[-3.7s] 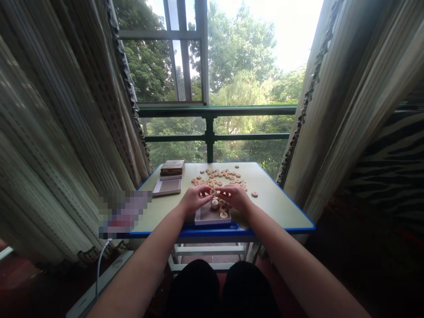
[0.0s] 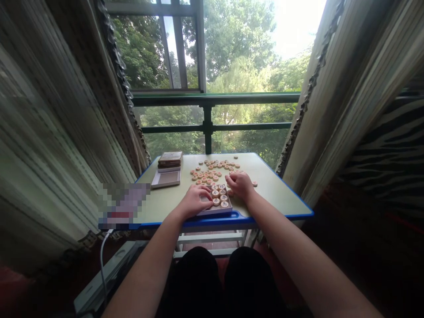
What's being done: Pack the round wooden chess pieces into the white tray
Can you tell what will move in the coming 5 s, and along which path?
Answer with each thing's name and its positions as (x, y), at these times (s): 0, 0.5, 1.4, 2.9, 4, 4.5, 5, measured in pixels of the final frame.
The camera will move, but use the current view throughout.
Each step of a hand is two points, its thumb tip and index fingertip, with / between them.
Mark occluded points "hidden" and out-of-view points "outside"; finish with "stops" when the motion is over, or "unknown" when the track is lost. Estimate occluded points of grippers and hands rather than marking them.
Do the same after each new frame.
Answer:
left hand: (213, 203)/(212, 203) (213, 202)/(212, 204) (215, 204)/(212, 204) (203, 188)/(204, 183) (206, 171)/(203, 173) (208, 167)/(210, 165) (212, 165)/(211, 163)
right hand: (226, 176)/(232, 187) (226, 176)/(233, 186) (226, 176)/(231, 187) (228, 180)/(226, 183) (214, 171)/(215, 173) (215, 165)/(212, 163) (215, 165)/(210, 162)

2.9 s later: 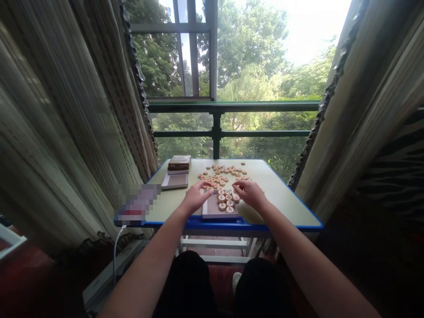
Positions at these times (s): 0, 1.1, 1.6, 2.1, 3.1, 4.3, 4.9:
round wooden chess piece: hidden hidden (219, 169) (220, 169) (218, 170) (217, 169) (227, 187)
left hand: (210, 192)/(211, 186) (213, 175)/(210, 176) (216, 171)/(217, 170) (220, 170)/(218, 167) (219, 170)/(218, 168) (216, 165)/(215, 165) (220, 169)/(218, 169)
right hand: (234, 185)/(232, 188) (221, 176)/(222, 178) (222, 169)/(219, 168) (223, 169)/(218, 167) (219, 173)/(216, 169) (218, 173)/(218, 169) (226, 189)/(226, 185)

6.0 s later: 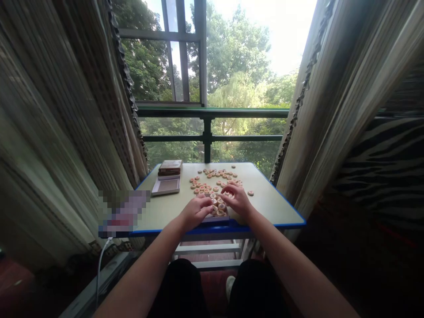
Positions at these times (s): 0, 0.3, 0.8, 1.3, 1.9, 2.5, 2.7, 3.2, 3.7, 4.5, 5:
round wooden chess piece: hidden hidden hidden (212, 203) (203, 195) (208, 197) (208, 196) (212, 194) (211, 203) hidden hidden
left hand: (213, 206)/(212, 210) (214, 206)/(214, 210) (215, 207)/(215, 211) (215, 208)/(215, 211) (205, 193)/(206, 197) (211, 199)/(205, 197) (209, 196)/(205, 197) (214, 200)/(212, 193) (213, 209)/(208, 205) (215, 212)/(208, 209) (215, 214)/(208, 210)
right hand: (220, 195)/(221, 195) (224, 194)/(223, 195) (218, 196)/(218, 193) (220, 192)/(221, 189) (221, 191)/(221, 186) (220, 194)/(217, 195) (220, 195)/(216, 194) (217, 198)/(212, 197) (227, 190)/(224, 191) (225, 193)/(226, 199) (224, 192)/(225, 199)

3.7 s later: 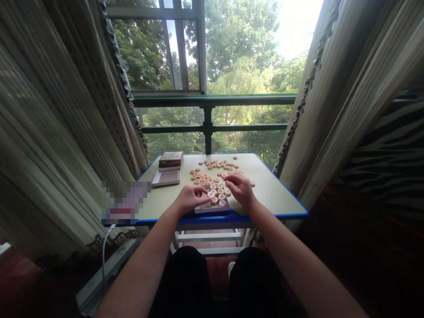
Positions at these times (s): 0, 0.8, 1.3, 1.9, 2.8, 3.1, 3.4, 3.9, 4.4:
left hand: (213, 199)/(208, 195) (215, 202)/(208, 200) (215, 204)/(208, 201) (215, 204)/(209, 201) (214, 202)/(209, 202) (211, 201)/(208, 202) (202, 195)/(207, 193) (204, 191)/(209, 183) (213, 195)/(211, 186)
right hand: (227, 181)/(224, 182) (226, 183)/(226, 190) (225, 183)/(226, 190) (226, 182)/(228, 190) (226, 183)/(227, 190) (227, 183)/(228, 190) (227, 183)/(228, 189) (225, 185)/(227, 191) (216, 191)/(213, 186)

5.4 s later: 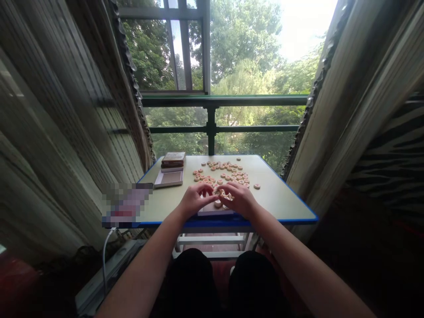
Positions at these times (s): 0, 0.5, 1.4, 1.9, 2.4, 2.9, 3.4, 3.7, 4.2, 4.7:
round wooden chess piece: (217, 192) (217, 189) (209, 194) (210, 199) (212, 198) (210, 198) (210, 202) (210, 206) stops
left hand: (218, 197)/(213, 192) (217, 196)/(217, 193) (207, 197)/(207, 195) (208, 201)/(209, 199) (212, 202)/(212, 196) (210, 202)/(209, 200) (212, 204)/(211, 203) (207, 202)/(209, 203) stops
right hand: (220, 195)/(217, 189) (222, 191)/(217, 189) (227, 189)/(224, 187) (225, 189)/(222, 188) (225, 188)/(223, 189) (225, 189)/(224, 190) stops

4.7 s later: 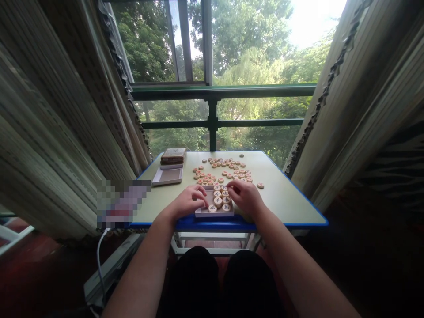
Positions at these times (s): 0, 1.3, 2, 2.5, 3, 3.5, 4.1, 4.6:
left hand: (205, 204)/(209, 208) (211, 205)/(212, 211) (213, 205)/(214, 211) (213, 203)/(214, 210) (208, 198)/(208, 197) (192, 187)/(197, 183) (190, 188)/(197, 176) (195, 168)/(201, 166)

